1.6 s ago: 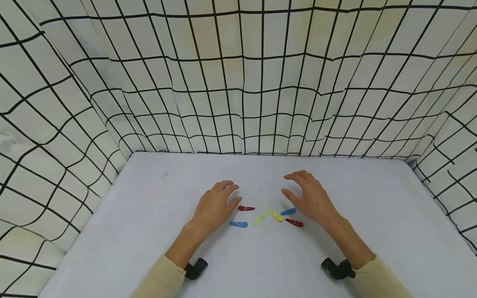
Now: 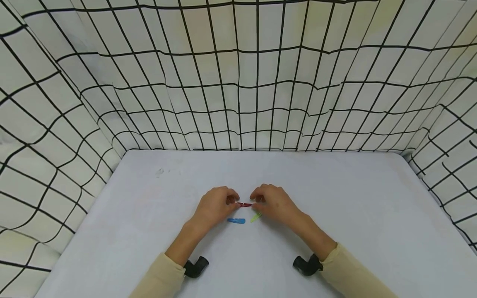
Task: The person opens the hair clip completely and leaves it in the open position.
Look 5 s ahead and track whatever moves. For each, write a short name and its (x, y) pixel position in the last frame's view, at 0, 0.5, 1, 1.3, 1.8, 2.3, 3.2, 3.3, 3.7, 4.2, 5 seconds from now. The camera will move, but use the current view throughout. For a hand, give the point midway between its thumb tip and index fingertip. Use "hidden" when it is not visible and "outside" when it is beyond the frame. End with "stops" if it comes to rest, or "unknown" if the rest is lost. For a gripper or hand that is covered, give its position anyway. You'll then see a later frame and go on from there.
red snap hair clip: (244, 204) (243, 205) (245, 206) (245, 205) (244, 200) (243, 195) (245, 192) stops
right hand: (243, 204) (241, 205) (241, 206) (241, 205) (240, 199) (239, 193) (240, 187) stops

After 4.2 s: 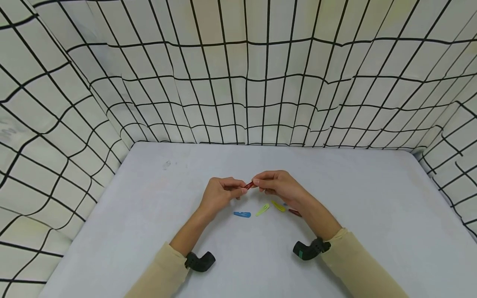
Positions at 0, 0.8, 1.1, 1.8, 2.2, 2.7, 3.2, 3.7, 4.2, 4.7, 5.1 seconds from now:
red snap hair clip: (249, 185) (249, 185) (249, 185) (249, 186) (247, 183) (243, 180) (241, 180) (238, 180) (237, 181) (237, 185) (236, 185)
left hand: (238, 189) (237, 190) (237, 189) (238, 190) (236, 186) (233, 181) (231, 180) (229, 182) (227, 184) (225, 187) (225, 187)
right hand: (243, 181) (243, 181) (243, 181) (243, 182) (242, 178) (239, 179) (237, 181) (234, 181) (233, 182) (231, 186) (231, 186)

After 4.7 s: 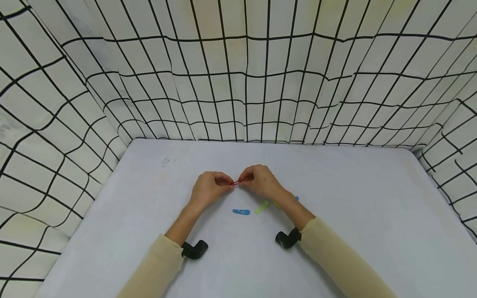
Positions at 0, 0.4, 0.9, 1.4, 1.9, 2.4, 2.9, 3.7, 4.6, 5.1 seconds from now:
left hand: (224, 185) (224, 184) (223, 184) (223, 185) (224, 183) (227, 187) (232, 193) (234, 200) (230, 208) (230, 210)
right hand: (230, 184) (230, 184) (230, 184) (231, 184) (237, 185) (242, 186) (245, 192) (243, 201) (238, 209) (237, 210)

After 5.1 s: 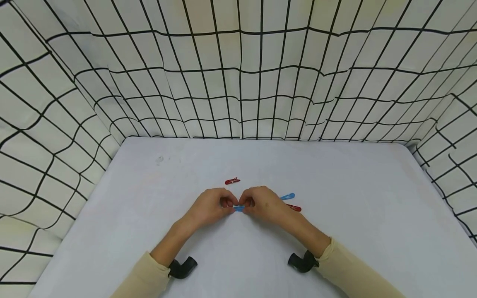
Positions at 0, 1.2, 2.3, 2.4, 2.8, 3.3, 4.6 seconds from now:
blue snap hair clip: (238, 209) (240, 193) (240, 188) (241, 188) (241, 189) stops
left hand: (225, 208) (227, 196) (228, 192) stops
right hand: (233, 208) (236, 192) stops

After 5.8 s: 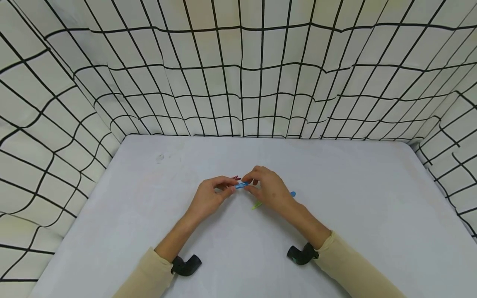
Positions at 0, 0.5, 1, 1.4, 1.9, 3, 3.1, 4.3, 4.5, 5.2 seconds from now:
left hand: (227, 187) (225, 187) (223, 188) (221, 189) (222, 189) (221, 188) (222, 188) (241, 200) (242, 202) (246, 205)
right hand: (235, 185) (233, 186) (231, 187) (229, 188) (230, 188) (234, 185) (236, 185) (252, 193) (253, 194) (254, 199)

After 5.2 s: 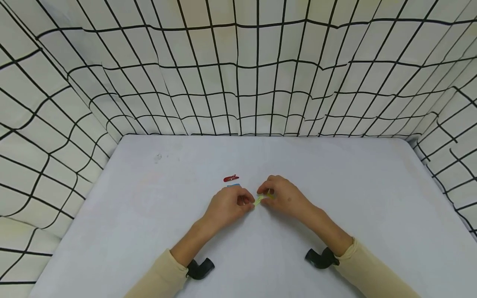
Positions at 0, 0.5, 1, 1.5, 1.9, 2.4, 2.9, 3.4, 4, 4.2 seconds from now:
light green snap hair clip: (258, 200) (258, 201) (257, 202) (256, 203) (256, 201) (255, 198) (253, 194) (253, 190) stops
left hand: (244, 204) (244, 206) (245, 205) (243, 206) (243, 203) (242, 199) (240, 196) (240, 193) stops
right hand: (251, 198) (250, 201) (250, 203) (250, 203) (251, 201) (249, 197) (248, 194) (249, 189) stops

